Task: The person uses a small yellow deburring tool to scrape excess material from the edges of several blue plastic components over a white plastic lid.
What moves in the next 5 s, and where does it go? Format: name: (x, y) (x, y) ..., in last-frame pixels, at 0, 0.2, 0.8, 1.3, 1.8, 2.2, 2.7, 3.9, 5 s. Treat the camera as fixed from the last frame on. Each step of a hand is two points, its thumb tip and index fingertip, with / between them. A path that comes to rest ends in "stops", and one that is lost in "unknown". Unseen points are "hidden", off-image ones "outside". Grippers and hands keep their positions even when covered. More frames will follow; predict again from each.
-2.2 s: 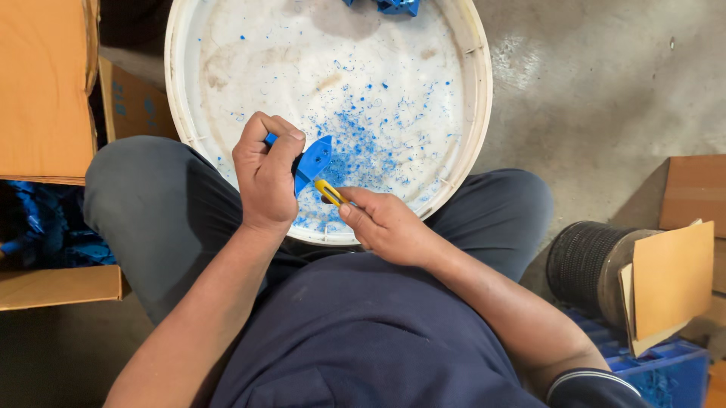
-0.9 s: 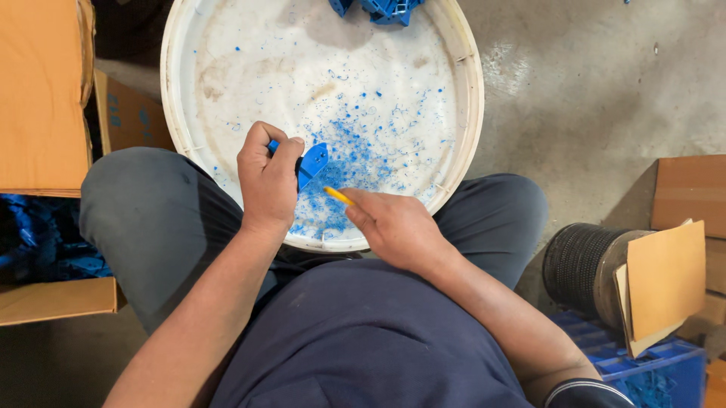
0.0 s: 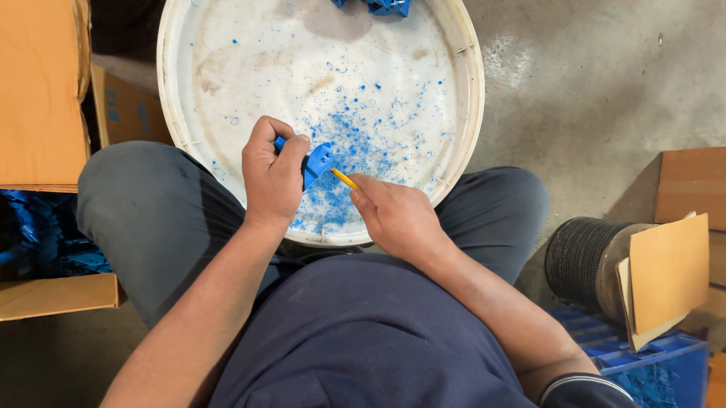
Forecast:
yellow utility knife: (344, 179) (338, 187) (336, 187) (334, 186) (325, 198) (334, 195) (360, 172) (348, 199) (348, 190)
blue plastic housing: (312, 162) (311, 162) (311, 161) (298, 158) (309, 167) (310, 171) (317, 159) (327, 182) (329, 173)
left hand: (303, 137)/(294, 147) (304, 138)/(295, 146) (305, 133)/(303, 126) (291, 133)/(286, 142) (304, 144)/(296, 152) (306, 149)/(295, 158) (297, 139)/(294, 142) (342, 222)/(344, 178) (355, 208)/(345, 172)
right hand: (352, 194)/(350, 179) (348, 200)/(346, 187) (350, 203)/(343, 183) (347, 202)/(342, 182) (338, 209)/(328, 205) (347, 209)/(340, 195) (356, 191)/(349, 189) (356, 206)/(358, 193) (360, 199)/(358, 179)

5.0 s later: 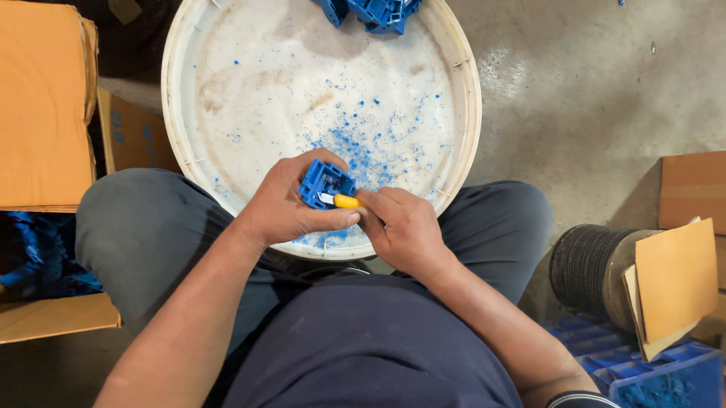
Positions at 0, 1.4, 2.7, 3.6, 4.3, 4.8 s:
left hand: (353, 221)/(343, 184) (355, 219)/(341, 176) (358, 211)/(342, 177) (345, 208)/(341, 169) (343, 211)/(341, 174) (342, 215)/(342, 178)
right hand: (359, 211)/(357, 191) (361, 208)/(361, 194) (364, 202)/(360, 195) (364, 196)/(366, 203) stops

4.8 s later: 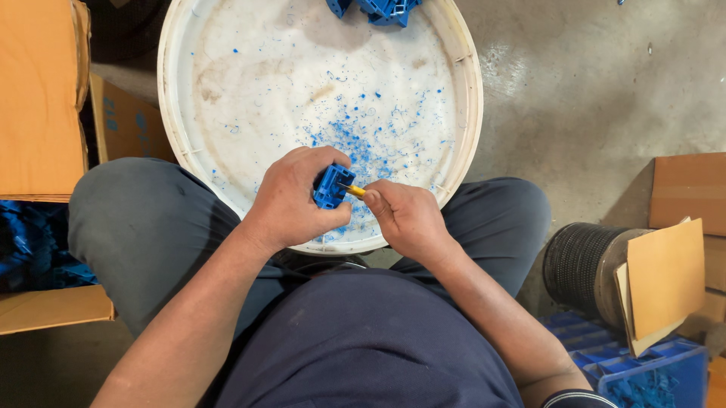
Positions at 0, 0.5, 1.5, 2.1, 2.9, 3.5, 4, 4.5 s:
left hand: (343, 208)/(343, 170) (346, 205)/(342, 168) (371, 200)/(342, 160) (366, 193)/(342, 163) (366, 211)/(346, 167) (363, 210)/(347, 170) (361, 208)/(345, 168) (351, 215)/(348, 179)
right hand: (365, 193)/(367, 198) (359, 196)/(358, 188) (364, 191)/(360, 194) (360, 190)/(355, 200) (370, 204)/(361, 176) (369, 204)/(359, 181) (367, 202)/(359, 182) (359, 207)/(368, 216)

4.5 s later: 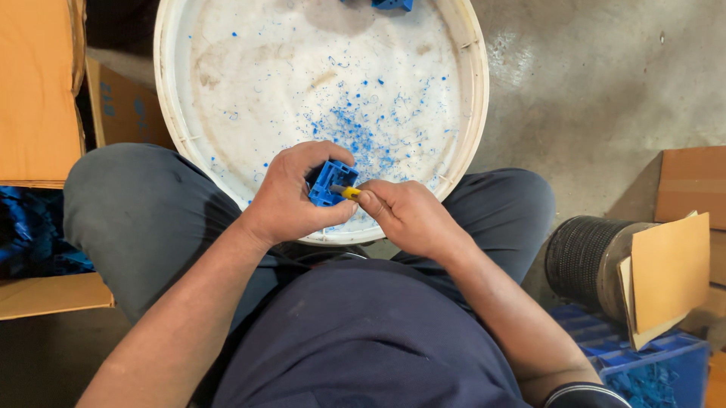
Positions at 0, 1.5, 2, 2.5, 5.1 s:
yellow utility knife: (351, 194) (350, 199) (351, 197) (358, 193) (316, 149)
left hand: (350, 205)/(348, 168) (348, 219)/(348, 180) (353, 213)/(349, 172) (353, 215)/(350, 172) (329, 120)/(313, 100)
right hand: (359, 197)/(368, 207) (355, 209)/(360, 191) (360, 206)/(360, 185) (364, 199)/(362, 189) (325, 175)/(319, 156)

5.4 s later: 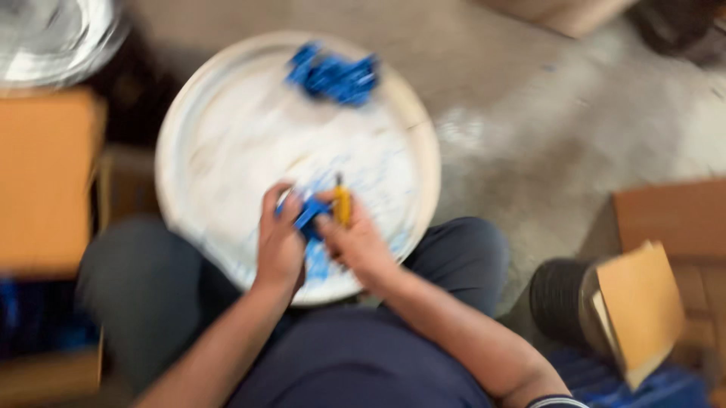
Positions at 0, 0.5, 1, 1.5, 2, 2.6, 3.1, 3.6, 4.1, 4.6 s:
yellow utility knife: (341, 204) (328, 247) (316, 258) (322, 262) (321, 250) (320, 255) (314, 257) (329, 244) (318, 248) (323, 268)
blue plastic housing: (309, 213) (282, 240) (284, 261) (291, 259) (275, 244) (269, 245) (280, 249) (285, 261) (285, 262) (283, 256)
left hand: (289, 205)/(290, 193) (290, 224)/(286, 226) (288, 250)/(284, 249) (292, 248)/(289, 247) (284, 234)/(271, 220) (285, 235)/(269, 223) (285, 224)/(281, 229) (281, 233)/(281, 232) (278, 227)/(276, 233) (280, 219)/(272, 226)
right hand: (320, 221)/(319, 204) (319, 256)/(313, 233) (288, 279)/(316, 261) (294, 271)/(331, 266) (292, 277)/(322, 259) (294, 268)/(327, 262) (297, 269)/(301, 247) (303, 275)/(319, 246) (292, 278)/(324, 252) (308, 278)/(328, 269)

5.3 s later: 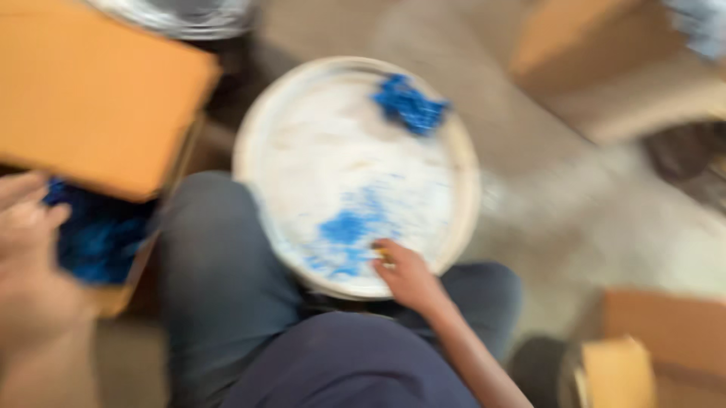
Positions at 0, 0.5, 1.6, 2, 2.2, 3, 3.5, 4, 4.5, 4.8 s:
yellow utility knife: (383, 253) (360, 189) (347, 158) (328, 184) (316, 182) (313, 189) (311, 195) (310, 202) (308, 213) (309, 206)
blue plastic housing: (412, 108) (412, 108) (323, 155) (303, 172) (294, 178) (286, 197) (289, 201) (289, 204) (287, 201) (286, 192)
left hand: (52, 203)/(46, 183) (315, 143)/(307, 143) (318, 170)/(312, 163) (290, 167)/(300, 163) (281, 168)/(291, 163) (285, 170)/(289, 165) (287, 178)/(291, 172) (287, 181)/(293, 177) (285, 179)/(289, 174) (280, 169)/(282, 169)
right hand: (373, 263)/(372, 249) (352, 198)/(353, 186) (323, 169)/(344, 150) (315, 187)/(320, 186) (318, 184)/(312, 191) (287, 226)/(302, 191) (286, 233)/(307, 200) (282, 235)/(312, 209) (281, 227)/(317, 223) (288, 210)/(311, 217)

